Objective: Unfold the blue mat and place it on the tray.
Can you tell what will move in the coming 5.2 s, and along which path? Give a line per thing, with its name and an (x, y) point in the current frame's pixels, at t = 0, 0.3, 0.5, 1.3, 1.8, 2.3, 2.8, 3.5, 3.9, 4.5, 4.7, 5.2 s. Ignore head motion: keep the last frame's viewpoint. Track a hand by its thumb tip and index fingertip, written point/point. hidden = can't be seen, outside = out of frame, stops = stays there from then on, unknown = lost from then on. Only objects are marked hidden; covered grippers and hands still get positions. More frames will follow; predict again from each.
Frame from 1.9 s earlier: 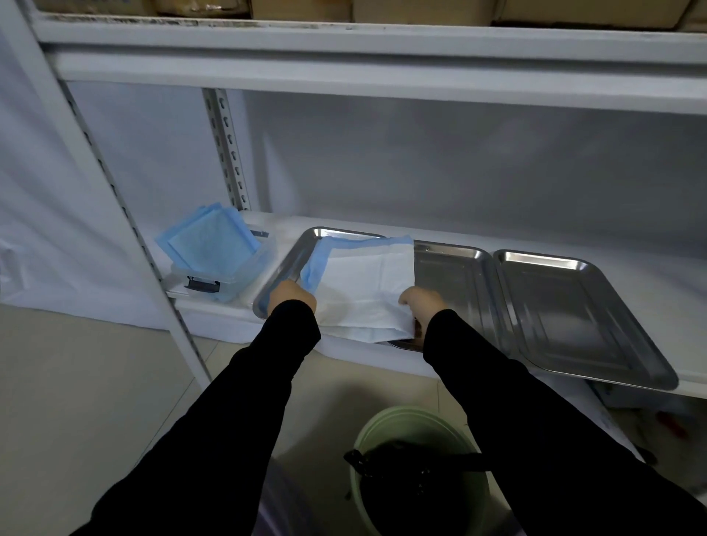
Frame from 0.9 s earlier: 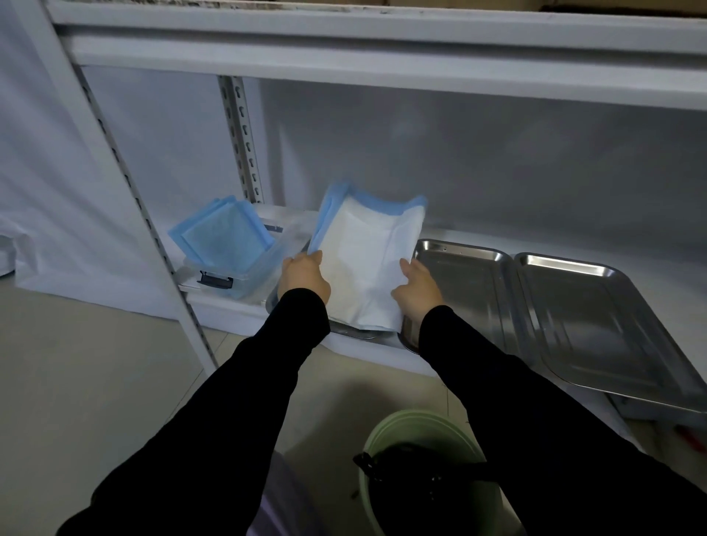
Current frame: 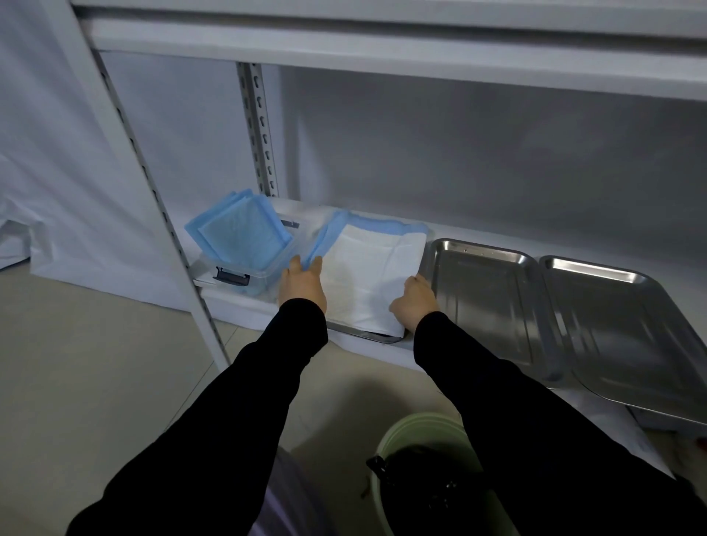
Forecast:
blue and white mat: (242, 232) (242, 232) (242, 232) (242, 232) (242, 232) (242, 232) (251, 228) (264, 226) (294, 207) (327, 205) (333, 204) (338, 225)
left hand: (306, 287)/(313, 254) (353, 288)/(349, 268) (367, 310)/(359, 289) (377, 319)/(363, 295) (351, 275)/(351, 278) (301, 244)/(303, 234) (224, 242)/(203, 208) (233, 238)/(231, 223) (254, 221)/(255, 214) (304, 246)/(298, 238) (331, 239)/(309, 240) (329, 197)/(333, 222)
right hand: (401, 303)/(407, 292) (391, 298)/(394, 270) (376, 306)/(389, 286) (379, 315)/(394, 291) (381, 292)/(388, 293) (341, 255)/(334, 258) (287, 243)/(283, 228) (288, 246)/(284, 237) (294, 219)/(287, 232) (324, 229)/(307, 222) (333, 239)/(319, 229) (352, 246)/(349, 242)

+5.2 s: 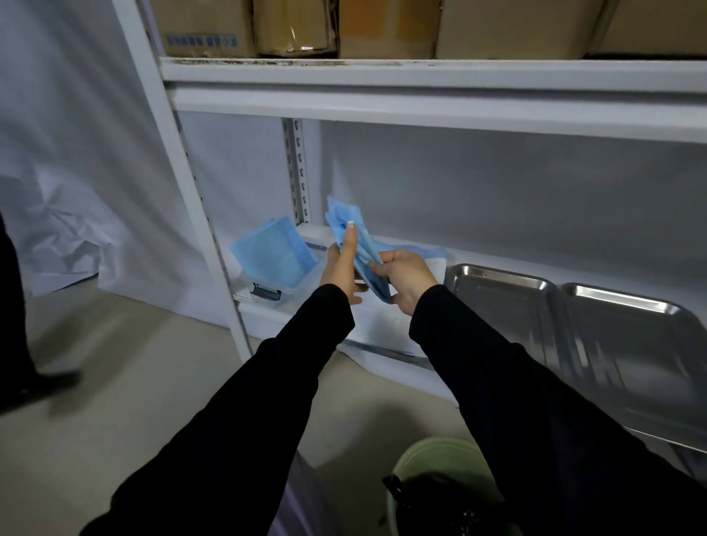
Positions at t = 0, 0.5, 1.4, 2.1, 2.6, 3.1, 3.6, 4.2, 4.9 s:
blue and white mat: (360, 248) (416, 261) (484, 269) (490, 303) (494, 329) (503, 336) (495, 332) (489, 333) (498, 344)
left hand: (351, 223)/(356, 245) (367, 275)/(366, 243) (472, 301)/(418, 272) unknown
right hand: (371, 267)/(368, 263) (432, 263)/(425, 260) (486, 285)/(476, 278) unknown

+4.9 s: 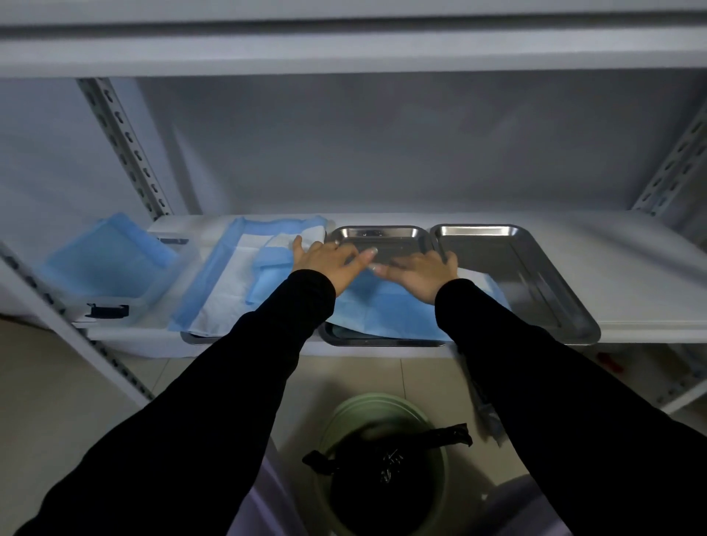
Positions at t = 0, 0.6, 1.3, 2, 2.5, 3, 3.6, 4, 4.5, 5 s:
blue and white mat: (378, 298) (381, 301) (385, 255) (378, 285) (381, 285) (380, 284) (391, 269) (386, 261) (386, 269) (374, 272)
left hand: (370, 251)/(353, 255) (336, 293)/(334, 291) (322, 239)/(337, 228) (344, 284)/(337, 286) (345, 289)/(342, 277) (354, 282)/(341, 275) (345, 218)/(332, 226) (328, 220)/(340, 194) (316, 227)/(301, 197) (311, 239)/(323, 218)
right hand: (374, 267)/(389, 265) (419, 303)/(414, 282) (429, 264)/(424, 245) (402, 309)/(403, 295) (397, 305)/(391, 303) (396, 309)/(388, 290) (395, 310)/(372, 300) (432, 270)/(417, 267) (443, 279)/(442, 276) (415, 278)/(406, 257)

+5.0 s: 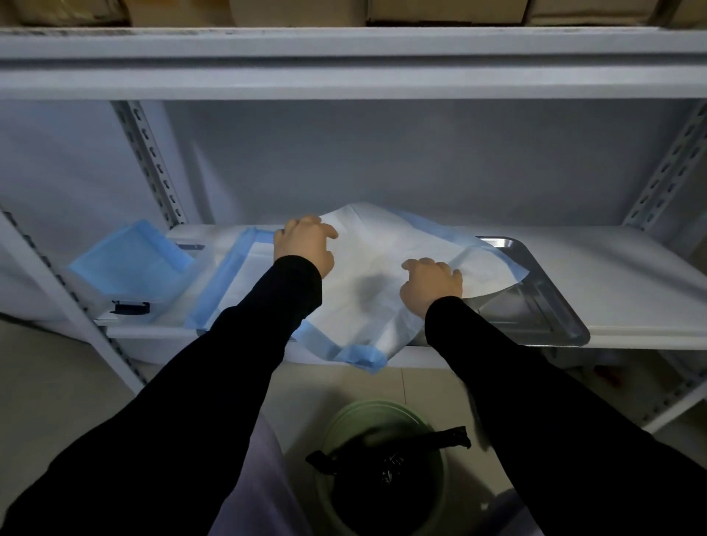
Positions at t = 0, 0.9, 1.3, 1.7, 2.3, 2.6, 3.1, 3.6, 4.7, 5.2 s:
blue and white mat: (378, 276) (385, 271) (382, 267) (372, 270) (366, 277) (377, 282) (371, 289) (364, 291) (363, 284) (363, 279)
left hand: (320, 244)/(332, 226) (395, 338)/(376, 310) (317, 270)/(329, 264) (304, 252)/(339, 228) (343, 260)/(356, 237) (322, 248)/(323, 235) (348, 243)/(354, 241) (314, 240)/(327, 235) (288, 223)/(301, 221) (311, 219)/(313, 223)
right hand: (416, 282)/(407, 263) (421, 281)/(412, 270) (427, 280)/(420, 260) (421, 267)/(408, 251) (367, 274)/(372, 253) (385, 261)/(389, 261) (372, 250)/(370, 249) (377, 255)/(376, 259) (412, 247)/(414, 234) (404, 250)/(413, 221)

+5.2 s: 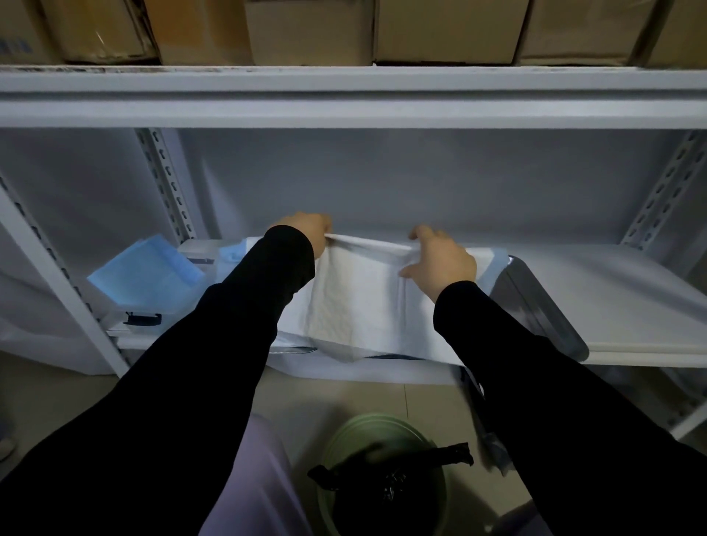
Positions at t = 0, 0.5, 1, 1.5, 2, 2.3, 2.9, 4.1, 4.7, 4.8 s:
blue and white mat: (367, 293) (394, 191) (389, 273) (380, 283) (376, 287) (374, 286) (377, 288) (383, 294) (389, 296) (391, 296)
left hand: (318, 236)/(321, 240) (310, 185)/(340, 141) (329, 282)/(330, 282) (322, 301)/(326, 294) (334, 327)/(344, 305) (324, 320)/(328, 307) (316, 317)/(323, 302) (271, 290)/(276, 275) (311, 260)/(307, 266) (311, 261)/(314, 265)
right hand: (406, 266)/(415, 239) (467, 216)/(451, 155) (445, 296)/(439, 298) (429, 307)/(427, 303) (400, 338)/(404, 312) (406, 313)/(408, 317) (423, 327)/(418, 325) (376, 329)/(381, 324) (343, 323)/(356, 319) (350, 323)/(360, 328)

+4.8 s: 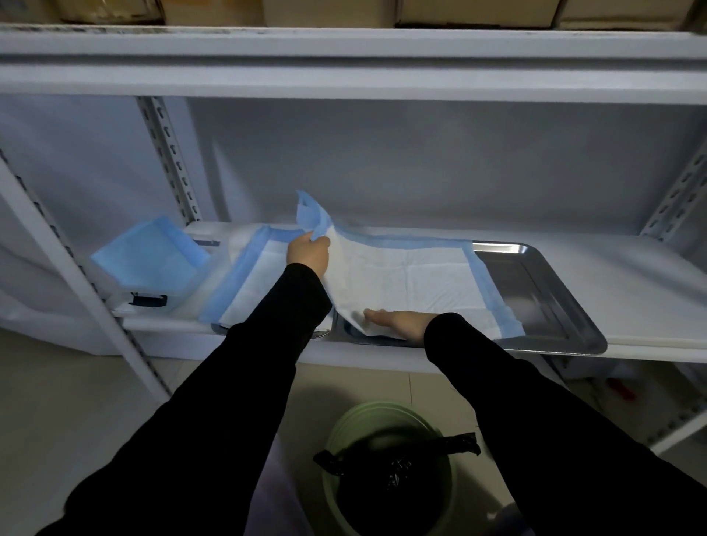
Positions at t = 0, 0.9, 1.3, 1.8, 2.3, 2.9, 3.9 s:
blue and white mat: (403, 282) (409, 264) (428, 270) (430, 284) stops
left hand: (321, 244)/(325, 247) (398, 319)/(384, 256) (374, 311)/(394, 273) (376, 314)/(385, 287) (364, 309)/(378, 287) (437, 327)/(436, 297) (451, 303)/(443, 305)
right hand: (360, 309)/(369, 314) (419, 267)/(407, 255) (471, 249)/(456, 254) (478, 292)/(474, 288) (487, 304)/(485, 309) (469, 291)/(463, 296) (483, 279)/(489, 294)

